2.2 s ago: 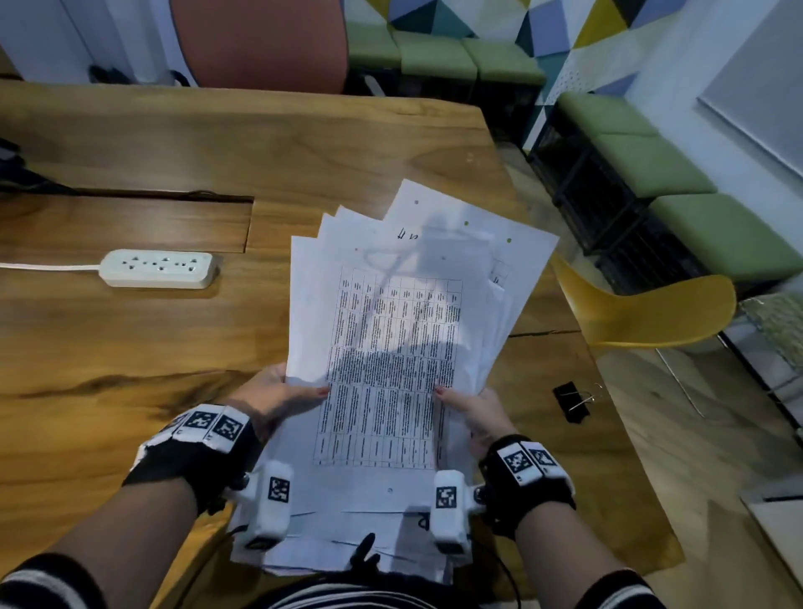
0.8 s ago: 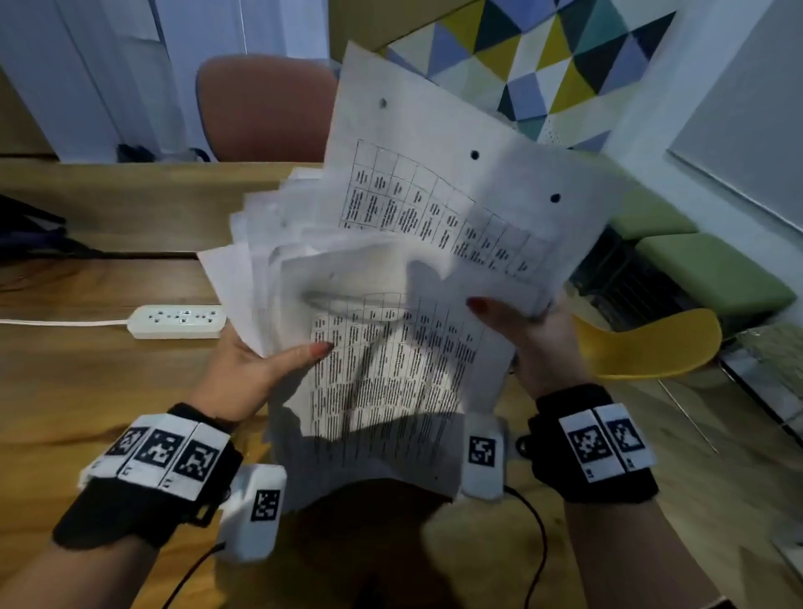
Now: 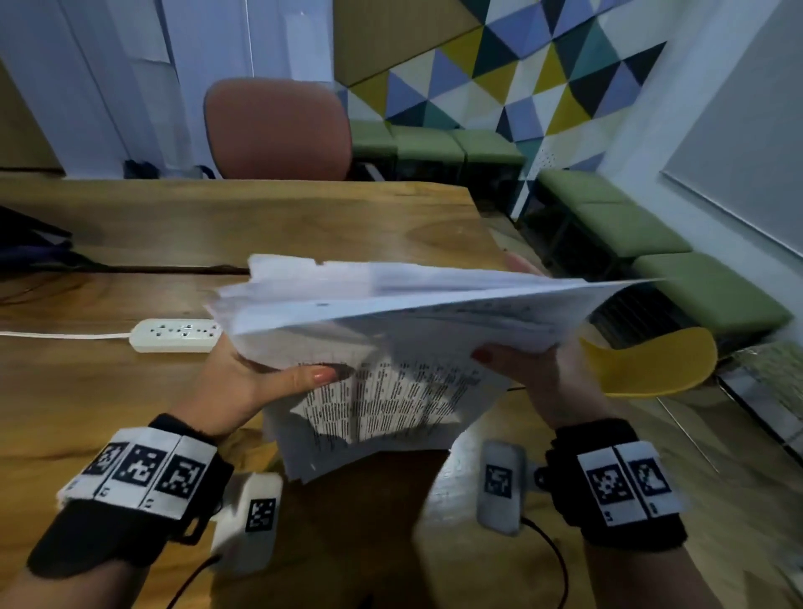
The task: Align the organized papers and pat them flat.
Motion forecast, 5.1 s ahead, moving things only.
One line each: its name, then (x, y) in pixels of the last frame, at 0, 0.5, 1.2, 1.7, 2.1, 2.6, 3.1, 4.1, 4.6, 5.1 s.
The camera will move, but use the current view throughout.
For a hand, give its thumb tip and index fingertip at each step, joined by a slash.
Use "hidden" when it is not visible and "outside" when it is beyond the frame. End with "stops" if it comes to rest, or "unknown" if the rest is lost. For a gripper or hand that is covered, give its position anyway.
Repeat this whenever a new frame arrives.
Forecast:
stack of printed white papers: (389, 358) (380, 369) (395, 329) (385, 337) (385, 355) (383, 367) (377, 362) (377, 370) (374, 364) (381, 365)
left hand: (333, 373)/(331, 325) (338, 357)/(342, 329) (334, 347)/(337, 326) (335, 326)/(282, 197) (320, 362)/(328, 265) (315, 361)/(308, 264) (317, 353)/(246, 259) (337, 350)/(310, 258) (320, 357)/(308, 263) (324, 350)/(317, 307)
right hand: (466, 364)/(497, 276) (451, 372)/(466, 297) (448, 355)/(449, 348) (450, 306)/(529, 217) (465, 328)/(482, 271) (460, 339)/(489, 277) (452, 350)/(517, 276) (438, 340)/(470, 267) (448, 349)/(467, 289) (454, 347)/(461, 334)

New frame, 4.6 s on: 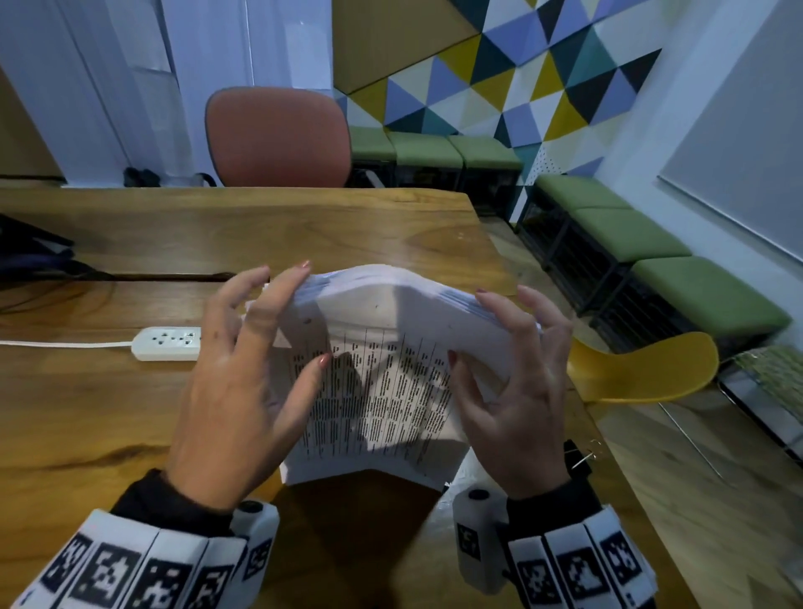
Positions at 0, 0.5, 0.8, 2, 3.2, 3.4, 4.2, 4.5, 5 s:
stack of printed white papers: (380, 374) (388, 374) (381, 387) (379, 385) (392, 385) (389, 382) (397, 350) (371, 399) (377, 413)
left hand: (326, 367)/(315, 273) (330, 360)/(323, 317) (276, 341)/(272, 288) (224, 233)/(237, 271) (326, 395)/(332, 377) (334, 407)/(338, 400) (232, 364)/(248, 349) (276, 408)/(273, 390) (266, 435)/(262, 408)
right hand: (454, 358)/(473, 298) (460, 356)/(466, 343) (529, 322)/(519, 295) (426, 395)/(498, 263) (459, 389)/(467, 368) (446, 395)/(453, 378) (490, 395)/(496, 371) (463, 416)/(471, 409) (470, 428)/(483, 414)

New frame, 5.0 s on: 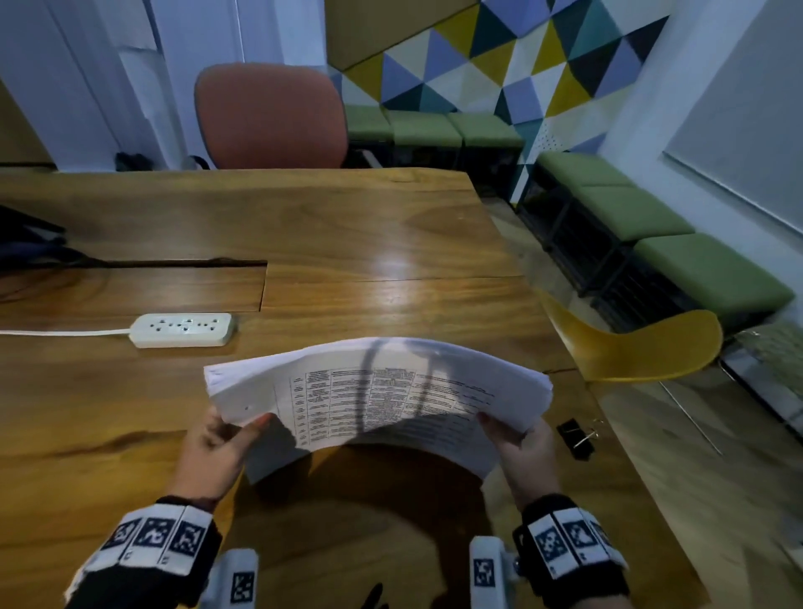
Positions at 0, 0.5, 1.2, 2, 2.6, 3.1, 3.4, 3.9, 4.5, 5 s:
stack of printed white papers: (379, 396) (379, 402) (372, 400) (373, 391) (377, 390) (379, 357) (394, 334) (383, 335) (381, 356) (385, 370)
left hand: (267, 419)/(262, 392) (240, 345)/(223, 335) (237, 343)/(245, 356) (268, 392)/(257, 363) (284, 417)/(271, 392) (300, 410)/(301, 392) (305, 422)/(304, 395) (312, 358)/(304, 312) (325, 385)/(328, 353) (343, 399)/(328, 357)
right hand: (473, 409)/(486, 395) (536, 348)/(540, 345) (520, 358)/(515, 366) (475, 389)/(485, 374) (462, 407)/(472, 399) (454, 384)/(467, 373) (444, 371)/(444, 358) (430, 362)/(435, 343) (425, 393)/(432, 375) (429, 399)/(442, 371)

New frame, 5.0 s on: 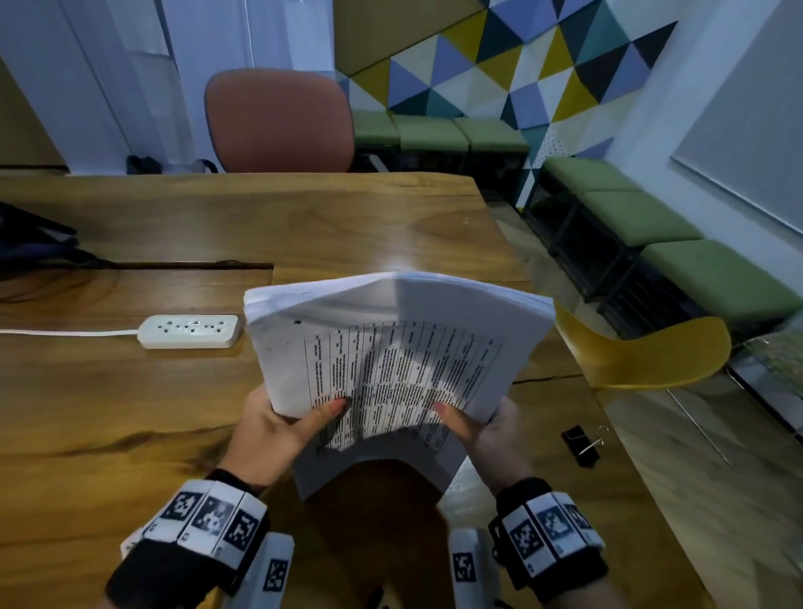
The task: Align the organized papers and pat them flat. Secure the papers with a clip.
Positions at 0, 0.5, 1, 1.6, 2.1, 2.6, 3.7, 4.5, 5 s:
stack of printed white papers: (389, 374) (391, 376) (389, 367) (417, 389) (432, 414) (420, 413) (373, 433) (380, 449) (379, 453)
black binder clip: (581, 446) (581, 446) (581, 446) (581, 446) (581, 443) (540, 439) (430, 298) (432, 338) (419, 331)
left hand: (348, 402)/(333, 360) (305, 365)/(324, 278) (344, 374)/(345, 358) (368, 394)/(359, 404) (394, 417)/(360, 427) (385, 414)/(348, 413) (324, 425)/(307, 433) (342, 427)/(324, 450) (331, 444)/(297, 462)
right hand: (433, 404)/(447, 375) (477, 344)/(501, 286) (447, 375)/(451, 366) (481, 393)/(478, 378) (601, 441)/(618, 436) (548, 437)/(548, 437) (433, 319)/(455, 265) (434, 352)/(451, 308) (433, 300)/(413, 271)

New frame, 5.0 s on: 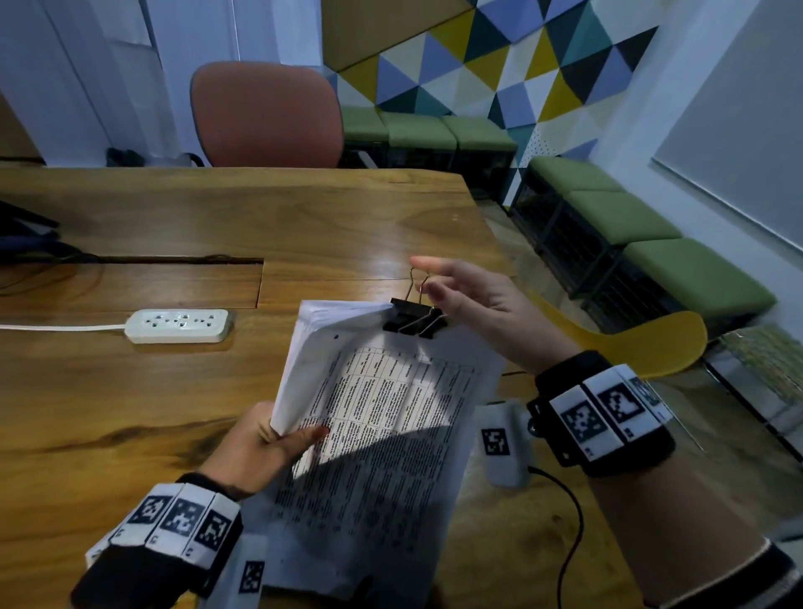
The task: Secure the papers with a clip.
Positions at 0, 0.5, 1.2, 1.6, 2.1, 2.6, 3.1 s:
stack of printed white papers: (374, 439) (377, 443) (374, 444) (356, 408) (360, 415) (353, 400) (354, 401)
black binder clip: (414, 319) (430, 331) (423, 331) (365, 273) (351, 308) stops
left hand: (327, 431)/(293, 450) (342, 433)/(306, 458) (328, 433)/(303, 437) (314, 407)/(303, 412) (294, 428)/(301, 406) (294, 396)/(298, 385) (305, 406)/(303, 384)
right hand: (428, 289)/(408, 261) (406, 417)/(399, 281) (388, 371)/(402, 302) (414, 396)/(426, 375) (410, 396)/(409, 392) (418, 392)/(415, 382) (421, 395)/(421, 392)

